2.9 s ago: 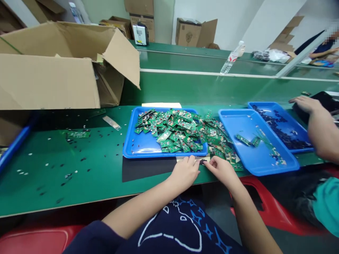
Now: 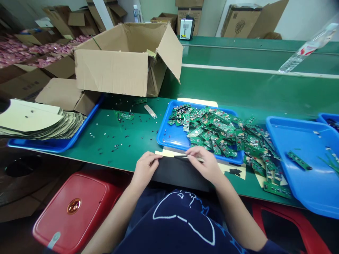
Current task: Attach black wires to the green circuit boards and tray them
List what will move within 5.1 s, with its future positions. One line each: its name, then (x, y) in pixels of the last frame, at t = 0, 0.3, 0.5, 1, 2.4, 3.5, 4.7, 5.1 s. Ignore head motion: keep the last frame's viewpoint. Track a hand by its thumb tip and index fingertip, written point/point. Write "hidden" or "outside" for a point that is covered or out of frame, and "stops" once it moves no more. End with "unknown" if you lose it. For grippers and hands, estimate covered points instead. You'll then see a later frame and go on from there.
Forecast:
black adhesive sheet: (183, 174) (162, 166) (169, 157) (172, 157) stops
thin black strip: (181, 156) (289, 160) (302, 154) (230, 118) (212, 119) (200, 130) (202, 137) (210, 122)
green circuit board: hidden hidden hidden hidden (193, 120) (193, 131) (194, 128) (192, 128)
left hand: (156, 159)/(162, 158) (141, 156)/(146, 155) (145, 150)/(149, 146) (172, 118)/(174, 116) (197, 125)/(200, 123) (200, 130)/(202, 129) (200, 127)/(196, 131) (196, 122)/(197, 126)
right hand: (192, 157)/(191, 156) (304, 156)/(303, 158) (311, 151)/(328, 152) (228, 119)/(232, 116) (205, 131)/(214, 119) (201, 133)/(198, 116) (205, 128)/(200, 128) (216, 124)/(222, 110)

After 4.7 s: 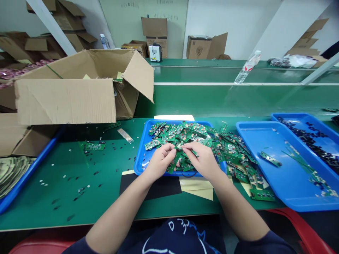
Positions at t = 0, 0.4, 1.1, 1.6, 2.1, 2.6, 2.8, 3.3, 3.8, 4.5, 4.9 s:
thin black strip: (184, 161) (187, 145) (188, 143) (221, 163) (202, 176) (204, 172) (200, 173) (193, 169) (186, 151) (188, 146) (182, 152)
green circuit board: (174, 152) (172, 153) (176, 148) (193, 141) (178, 149) (178, 149) (177, 148) (179, 149) (179, 152) (180, 152) (174, 143)
left hand: (179, 150)/(176, 155) (174, 146)/(177, 149) (179, 153)/(182, 140) (173, 155)/(182, 153) (174, 151)/(179, 142) (180, 157)/(180, 144) (179, 153)/(178, 142) (180, 157)/(180, 145) (182, 160)/(184, 154) (181, 160)/(186, 150) (172, 150)/(174, 141)
right hand: (185, 150)/(180, 150) (194, 146)/(196, 132) (188, 151)/(184, 152) (201, 137)/(195, 134) (181, 155)/(182, 163) (181, 151)/(183, 157) (181, 150)/(180, 148) (180, 152)/(183, 155) (187, 149)/(186, 151) (189, 150)/(189, 152) (186, 156)/(179, 155)

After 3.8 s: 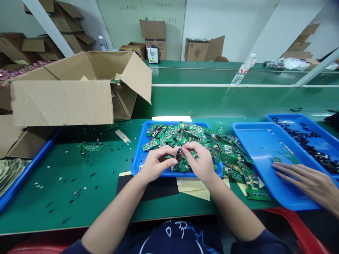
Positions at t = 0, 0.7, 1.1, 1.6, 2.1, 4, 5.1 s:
thin black strip: (183, 152) (184, 147) (179, 153) (204, 177) (196, 171) (283, 139) (179, 143)
green circuit board: (176, 153) (178, 154) (171, 144) (176, 151) (178, 151) (260, 156) (260, 156)
green circuit board: hidden hidden hidden hidden hidden (148, 144) (143, 138)
left hand: (179, 161)/(181, 155) (178, 161)/(183, 151) (169, 151)/(171, 142) (172, 155)/(176, 147) (176, 158)/(181, 147) (152, 144)/(151, 149) (144, 133)/(139, 136)
right hand: (184, 150)/(182, 152) (185, 151)/(185, 153) (182, 157)/(176, 156) (179, 159)/(181, 162) (180, 154)/(183, 160) (260, 142)/(285, 128) (192, 146)/(190, 144)

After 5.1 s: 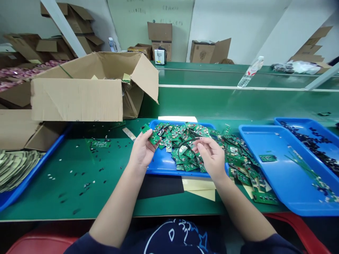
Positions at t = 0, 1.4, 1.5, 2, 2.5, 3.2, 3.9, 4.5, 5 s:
thin black strip: (186, 142) (198, 158) (193, 157) (190, 160) (191, 158) (188, 151) (192, 146) (187, 144) (205, 169)
green circuit board: (151, 135) (177, 152) (179, 153) (180, 161) (181, 159) (179, 158) (183, 149) (182, 146) (186, 148)
left hand: (152, 131)/(148, 133) (185, 150)/(184, 157) (186, 154)/(186, 156) (188, 154)/(187, 163) (187, 151)/(186, 165) (182, 147)/(182, 160) (179, 149)/(186, 141) (184, 154)/(189, 140) (178, 152)/(189, 143)
right hand: (199, 145)/(197, 143) (201, 145)/(200, 146) (194, 149)/(193, 152) (187, 156)/(185, 158) (186, 155)/(188, 157) (188, 153)/(186, 150) (199, 149)/(196, 145) (193, 156)/(186, 153) (188, 157)/(189, 163)

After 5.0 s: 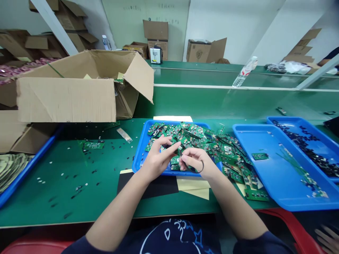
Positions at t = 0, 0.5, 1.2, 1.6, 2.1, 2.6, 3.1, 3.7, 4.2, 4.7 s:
thin black strip: (198, 169) (197, 166) (187, 163) (183, 155) (193, 143) (189, 146) (191, 152) (193, 168) (195, 168) (187, 154)
green circuit board: (179, 149) (177, 152) (178, 150) (179, 153) (179, 153) (182, 156) (179, 150) (179, 152) (182, 155) (184, 152)
left hand: (172, 153)/(182, 144) (178, 159)/(183, 146) (179, 157)/(181, 142) (180, 162)/(185, 147) (180, 163)/(182, 149) (182, 165)/(185, 155) (175, 154)/(177, 147) (178, 158)/(182, 147) (181, 161)/(186, 151) (185, 163)/(186, 153)
right hand: (181, 158)/(182, 163) (180, 155)/(183, 164) (180, 155)/(181, 153) (182, 154)/(184, 156) (200, 146)/(196, 142) (189, 153)/(190, 156) (189, 148)/(185, 155) (182, 157)/(186, 163) (182, 159)/(187, 164) (187, 154)/(186, 138)

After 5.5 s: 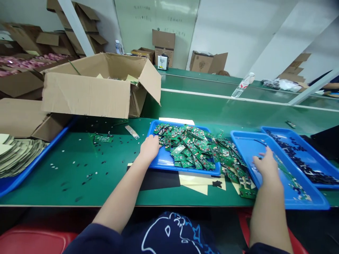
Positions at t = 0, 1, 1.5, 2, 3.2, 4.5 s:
thin black strip: hidden (189, 143) (187, 149) (189, 150) (189, 155) (194, 144)
green circuit board: hidden (171, 143) (176, 146) (179, 147) (182, 149) (184, 150)
left hand: (159, 146)/(159, 141) (172, 136)/(170, 140) (185, 150)/(178, 154) (187, 147)/(180, 155) (185, 153)/(182, 161) (187, 155)/(188, 149)

